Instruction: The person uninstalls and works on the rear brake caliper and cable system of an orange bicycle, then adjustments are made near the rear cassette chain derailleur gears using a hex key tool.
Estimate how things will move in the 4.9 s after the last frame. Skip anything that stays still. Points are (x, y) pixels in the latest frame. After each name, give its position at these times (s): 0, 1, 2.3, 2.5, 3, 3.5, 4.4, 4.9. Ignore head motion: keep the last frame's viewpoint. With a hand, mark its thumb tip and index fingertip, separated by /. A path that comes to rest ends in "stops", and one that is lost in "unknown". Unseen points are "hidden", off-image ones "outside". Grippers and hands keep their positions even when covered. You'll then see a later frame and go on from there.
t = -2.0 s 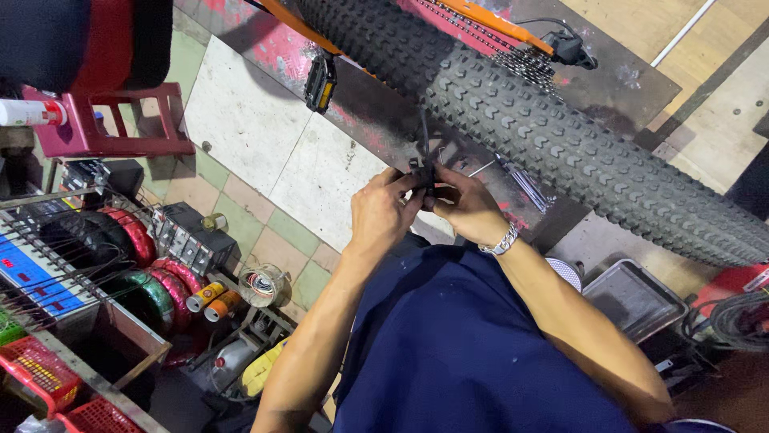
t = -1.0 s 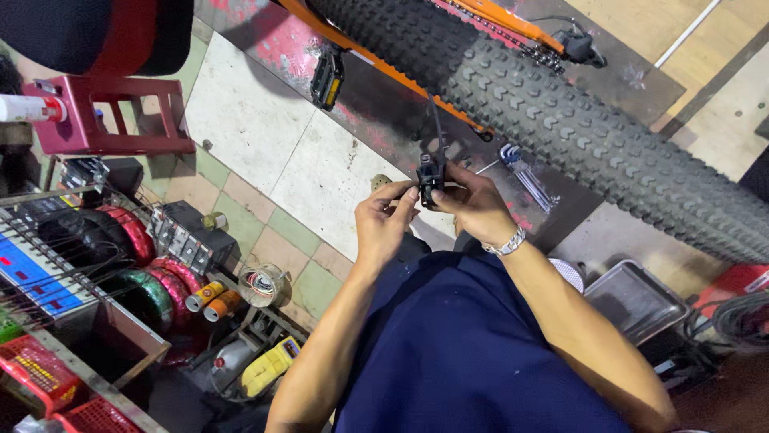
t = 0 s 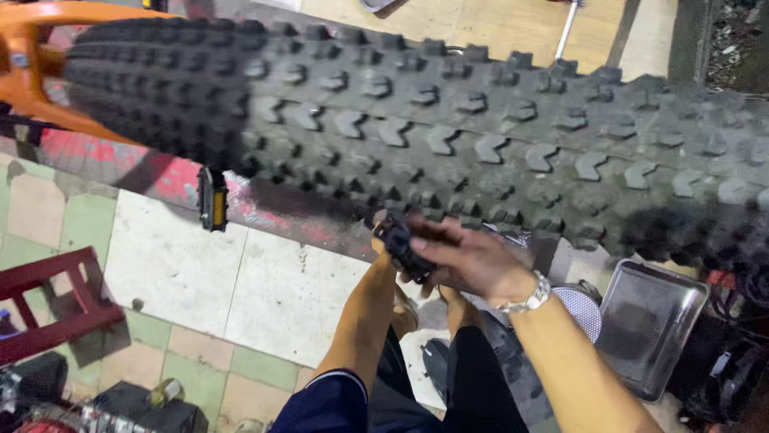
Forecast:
black brake caliper: (402, 245) (371, 236) (367, 243) (368, 241) (368, 244) (364, 242) (366, 243) (382, 228)
thin silver hex key: hidden (362, 316) (373, 312) (379, 306) (348, 264) (320, 208) (356, 267) (351, 271)
left hand: (406, 213)/(392, 215) (336, 266)/(347, 274) (338, 255)/(352, 272) (338, 254)/(354, 269) (341, 266)/(341, 254) (344, 255)/(328, 232) (347, 252)/(355, 253) (340, 258)/(350, 256)
right hand: (422, 244)/(406, 227) (385, 238)/(374, 224) (371, 243)/(360, 235) (371, 243)/(360, 227) (373, 243)/(363, 237) (371, 243)/(359, 233) (373, 243)/(361, 233) (392, 226)/(384, 227)

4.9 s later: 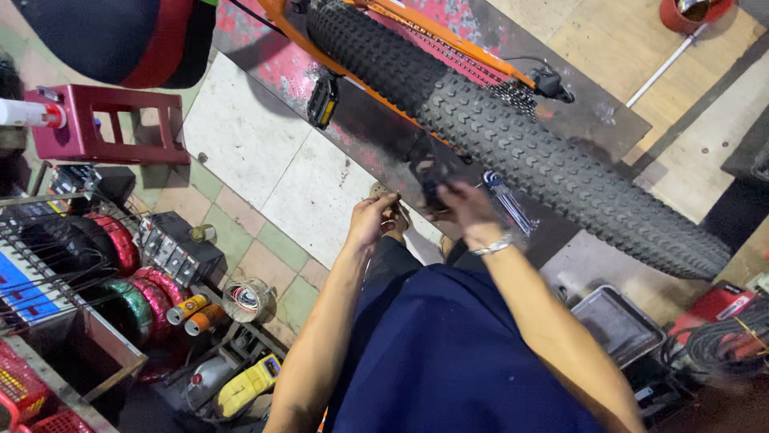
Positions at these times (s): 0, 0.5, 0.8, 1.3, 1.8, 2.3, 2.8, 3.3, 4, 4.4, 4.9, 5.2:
black brake caliper: (433, 185) (466, 189) (452, 200) (440, 196) (427, 188) (432, 188) (425, 185) (425, 191) stops
thin silver hex key: (396, 207) hidden hidden hidden hidden (419, 236) (426, 233) (398, 165) (399, 162) (441, 222) (418, 218) (401, 156)
left hand: (393, 195)/(400, 196) (450, 229)/(446, 223) (503, 222)/(502, 211) (495, 230)/(496, 213) (404, 209)/(403, 209) (414, 192)/(418, 202) (409, 189)/(415, 197) (409, 198)/(407, 186) (413, 200)/(410, 208) (408, 216)/(418, 191) (410, 204)/(410, 197) (394, 192)/(403, 175)
right hand: (441, 187)/(433, 185) (477, 192)/(470, 181) (465, 204)/(459, 198) (452, 203)/(450, 189) (437, 192)/(431, 183) (442, 186)/(433, 180) (431, 192)/(432, 173) (430, 195)/(425, 181) (423, 210)/(429, 178) (428, 210)/(425, 193) (425, 211)/(430, 182) (424, 213)/(429, 183)

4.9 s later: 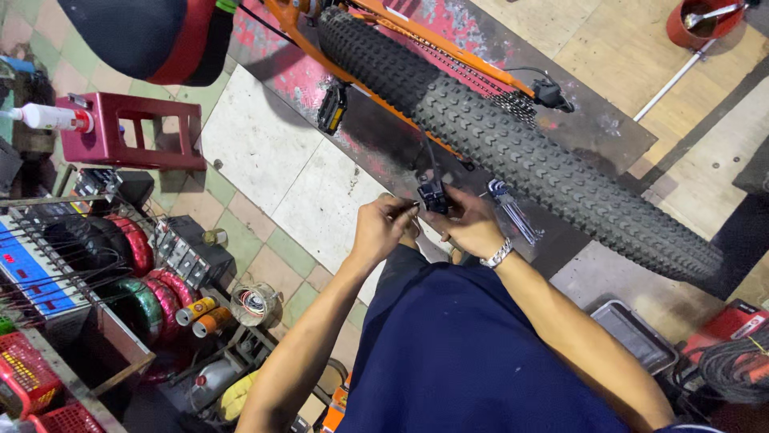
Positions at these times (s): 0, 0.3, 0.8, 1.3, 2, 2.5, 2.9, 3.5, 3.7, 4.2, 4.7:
thin silver hex key: (419, 224) (404, 163) (405, 184) (416, 172) (441, 232) (424, 231) (441, 231) (431, 229) (411, 165) (423, 195) (420, 186)
left hand: (413, 210)/(413, 203) (396, 197)/(406, 181) (411, 206)/(407, 201) (414, 205)/(415, 201) (421, 210)/(420, 212) (418, 205)/(422, 191) (422, 212)/(426, 198) (416, 228)/(425, 223) (406, 218)/(416, 190) (413, 213)/(427, 196) (413, 216)/(423, 189)
right hand: (427, 217)/(433, 190) (425, 219)/(432, 190) (425, 220)/(428, 190) (425, 220)/(432, 192) (439, 195)/(438, 190) (442, 190)/(438, 187) (443, 189)/(438, 187) (439, 188)/(441, 182) stops

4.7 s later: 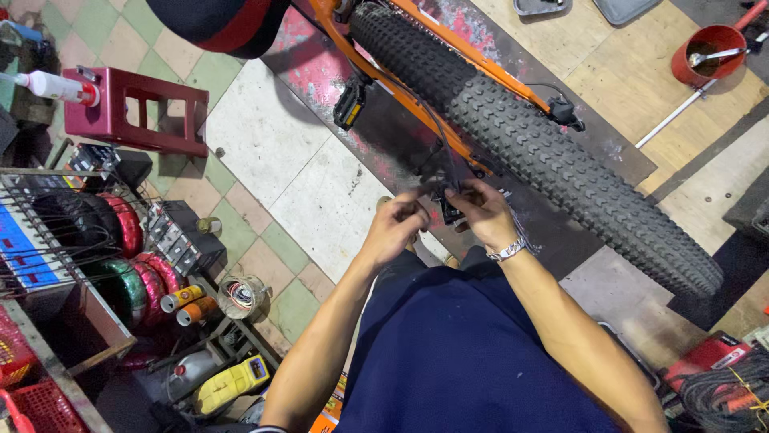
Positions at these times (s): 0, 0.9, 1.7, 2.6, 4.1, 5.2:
black brake caliper: (449, 202) (448, 201) (446, 200) (454, 204) (490, 192) (491, 175)
thin silver hex key: (429, 192) (435, 224) (431, 210) hidden hidden hidden
left hand: (420, 221)/(432, 196) (435, 221)/(443, 235) (429, 197)/(429, 210) (444, 199)/(438, 201) (480, 212)/(482, 204) (479, 168)/(477, 171)
right hand: (449, 193)/(452, 188) (453, 193)/(454, 188) (449, 195)/(448, 189) (462, 186)/(452, 194) (499, 174)/(497, 200) (502, 188)/(517, 187)

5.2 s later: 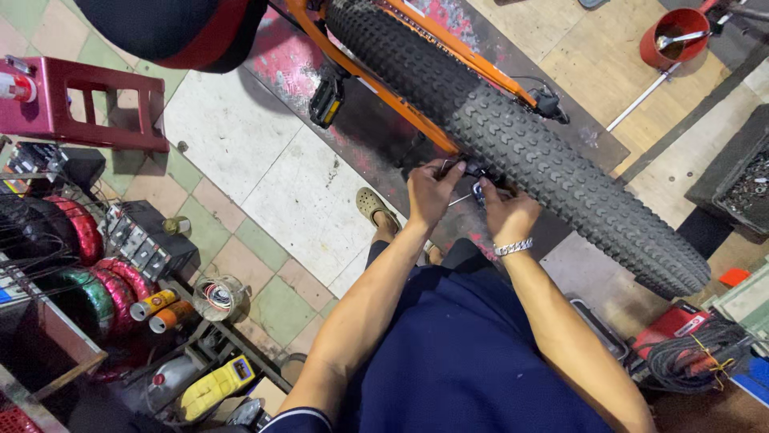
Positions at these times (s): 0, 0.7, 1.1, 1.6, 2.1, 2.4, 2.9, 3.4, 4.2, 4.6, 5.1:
thin silver hex key: hidden (420, 178) (407, 230) (413, 214) (418, 199) stops
left hand: (461, 163)/(458, 165) (432, 169)/(435, 177) (414, 203)/(413, 209) (451, 198)/(453, 181) (468, 223)/(468, 215) (439, 257)/(447, 245) (435, 230)/(435, 222) (428, 227)/(427, 218) (423, 207)/(426, 199) (425, 192)/(429, 183) (453, 173)/(451, 168)
right hand: (484, 181)/(498, 179) (493, 181)/(502, 181) (453, 254)/(459, 249) (434, 276)/(442, 271) (454, 257)/(459, 254) (441, 251)/(436, 246) (467, 219)/(462, 217) (483, 186)/(478, 188) (482, 188)/(481, 202) (486, 185)/(485, 190) (487, 179)/(489, 180)

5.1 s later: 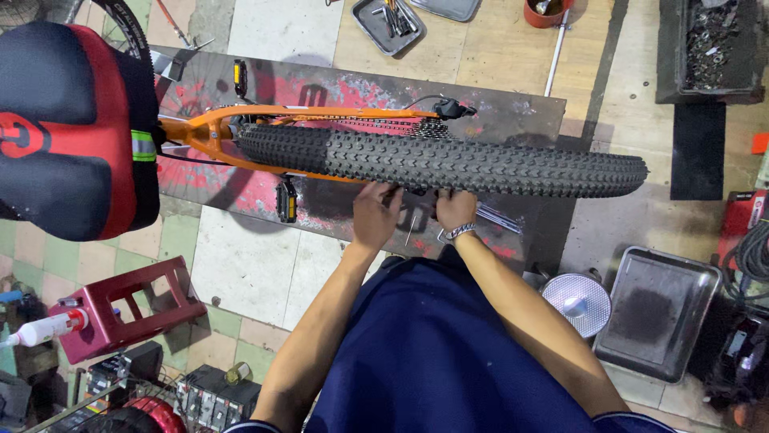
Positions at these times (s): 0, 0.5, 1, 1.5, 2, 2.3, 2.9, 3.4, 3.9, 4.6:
black brake caliper: (415, 190) (417, 188) (404, 184) (400, 182) (401, 179) (402, 177) (402, 177) (408, 177) (403, 177) (410, 187)
left hand: (401, 190)/(397, 187) (409, 193)/(406, 195) (404, 193)/(401, 177) (406, 190)/(404, 169) (410, 186)/(410, 171) (411, 185)/(413, 169) (413, 184)/(415, 170) (413, 185)/(414, 172) (411, 186)/(412, 171) (406, 190)/(401, 182)
right hand: (439, 180)/(443, 181) (442, 186)/(451, 191) (412, 189)/(412, 180) (425, 187)/(421, 178) (424, 179)/(427, 170) (422, 186)/(425, 174) (422, 179)/(422, 171) (429, 181)/(436, 175) (419, 183)/(426, 175) (447, 186)/(450, 174)

